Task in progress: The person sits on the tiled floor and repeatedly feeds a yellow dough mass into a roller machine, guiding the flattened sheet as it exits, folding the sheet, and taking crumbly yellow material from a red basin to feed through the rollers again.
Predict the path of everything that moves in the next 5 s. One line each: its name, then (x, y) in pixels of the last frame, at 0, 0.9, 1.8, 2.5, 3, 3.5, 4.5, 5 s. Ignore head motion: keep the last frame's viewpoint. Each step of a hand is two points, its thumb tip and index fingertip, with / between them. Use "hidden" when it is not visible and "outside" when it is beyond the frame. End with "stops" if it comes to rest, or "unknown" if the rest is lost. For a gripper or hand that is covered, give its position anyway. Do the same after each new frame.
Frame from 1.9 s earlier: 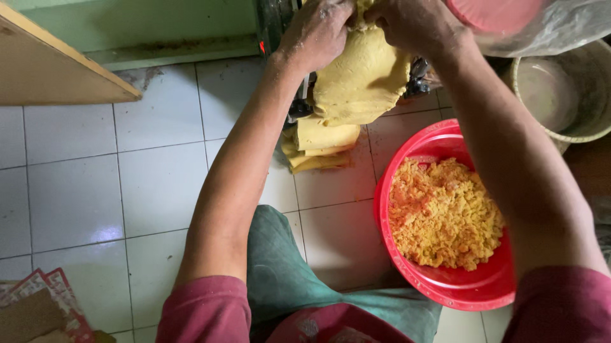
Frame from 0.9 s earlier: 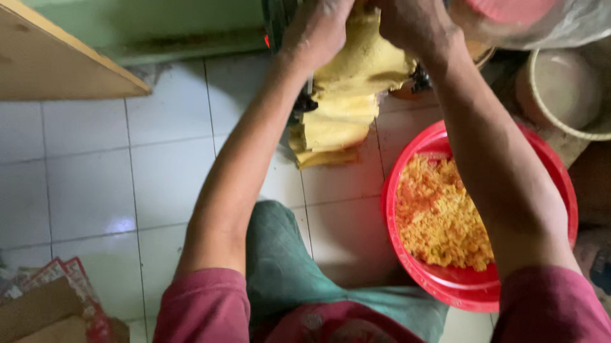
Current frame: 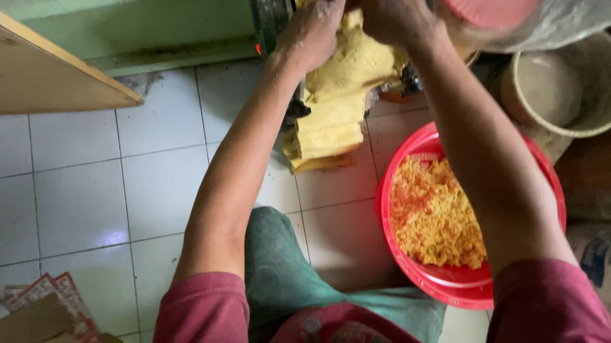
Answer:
yellow dough sheet: (346, 81) (344, 76) (331, 138) (328, 137) (329, 133) (331, 203) (330, 182) (330, 175)
left hand: (325, 25)/(339, 7) (314, 15)/outside unknown
right hand: (370, 16)/(350, 14) (369, 11)/(341, 4) (397, 89)/(394, 94) (343, 141)/(353, 130) (340, 154)/(341, 147) (346, 253)/(349, 244) (330, 180)/(329, 174) (360, 180)/(358, 152)

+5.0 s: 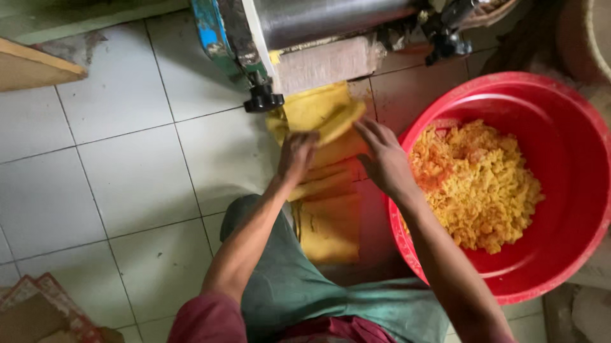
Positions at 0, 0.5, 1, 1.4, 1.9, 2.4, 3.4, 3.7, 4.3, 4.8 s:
yellow dough sheet: (327, 148) (321, 150) (340, 149) (320, 100) (317, 105) (314, 110) (386, 84) (356, 53) (353, 76) (351, 70)
left hand: (313, 147)/(318, 135) (313, 130)/(308, 123) (331, 116)/(329, 100) outside unknown
right hand: (361, 159)/(359, 125) (337, 129)/(337, 105) (386, 102)/(382, 88) outside unknown

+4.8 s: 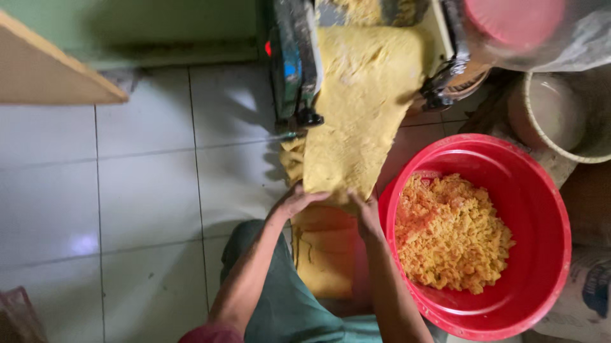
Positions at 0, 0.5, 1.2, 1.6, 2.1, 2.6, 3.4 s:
yellow dough sheet: (355, 124) (366, 135) (353, 136) (353, 140) (339, 151) (325, 214) (329, 194)
left hand: (330, 196)/(331, 181) (325, 198)/(311, 183) (304, 152)/(295, 157) (316, 160)/(312, 159) (275, 204)/(273, 190) (299, 272)/(303, 243) (303, 237)/(320, 239)
right hand: (355, 192)/(351, 190) (362, 185)/(363, 185) (338, 264)/(350, 249) (335, 269)/(342, 257) (333, 259)/(333, 250) (342, 236)/(321, 231) (347, 252)/(335, 253)

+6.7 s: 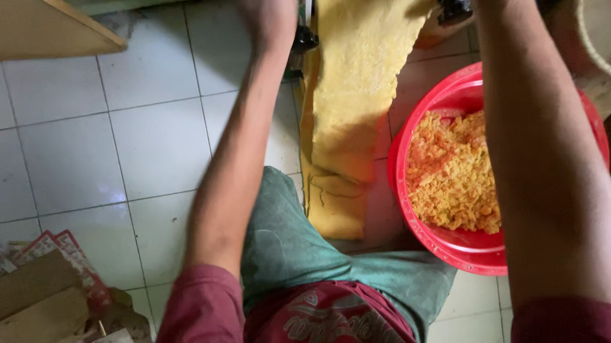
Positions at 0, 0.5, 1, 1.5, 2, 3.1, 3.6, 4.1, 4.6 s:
yellow dough sheet: hidden (348, 103) (353, 68) (352, 71) (348, 89) (356, 99) (358, 96) (362, 93) (368, 96)

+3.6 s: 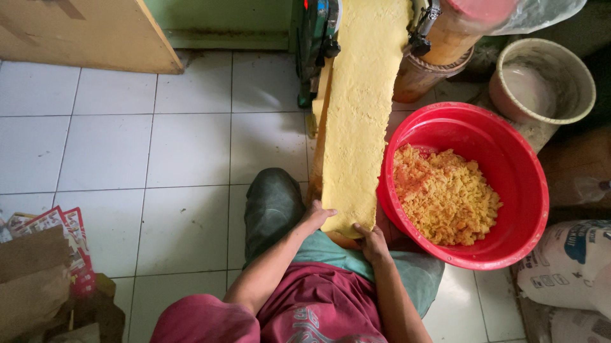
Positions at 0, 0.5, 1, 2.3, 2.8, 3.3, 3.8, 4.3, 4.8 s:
yellow dough sheet: (358, 119) (361, 116) (366, 118) (383, 117) (377, 119) (365, 94) (358, 87) stops
left hand: (340, 208)/(334, 202) (341, 206)/(336, 201) (352, 207)/(350, 204) (343, 145)/(344, 130) (347, 197)/(351, 189) (323, 157)/(344, 154) (335, 155)/(335, 150) (340, 147)/(340, 143) (339, 134)/(337, 128)
right hand: (354, 220)/(353, 212) (355, 216)/(355, 208) (365, 216)/(362, 203) (386, 206)/(383, 196) (381, 190)/(376, 181) (371, 169)/(366, 158) (367, 158)/(361, 151) (372, 146)/(367, 139) (372, 129)/(365, 121)

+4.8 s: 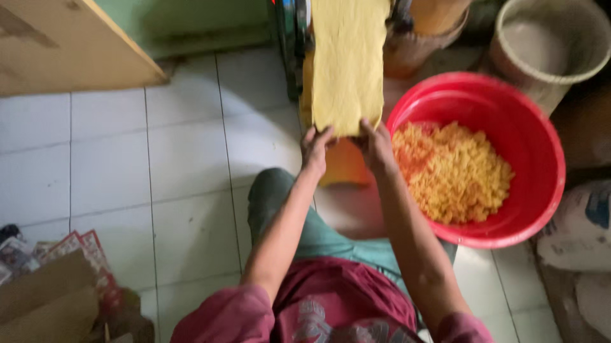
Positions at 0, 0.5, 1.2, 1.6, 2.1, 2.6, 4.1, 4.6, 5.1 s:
yellow dough sheet: (347, 69) (343, 91) (343, 91) (343, 91) (343, 91) (343, 91) (343, 91) (343, 40) (347, 28)
left hand: (332, 126)/(329, 120) (329, 134)/(323, 125) (345, 196)/(338, 191) (292, 162)/(293, 156) (276, 144)/(274, 144) (272, 151)/(270, 149) (331, 141)/(332, 129) unknown
right hand: (364, 117)/(357, 109) (356, 146)/(354, 139) (347, 219)/(347, 214) (347, 230)/(347, 225) (350, 239)/(351, 236) (349, 238)/(349, 234) (341, 152)/(339, 141) outside outside

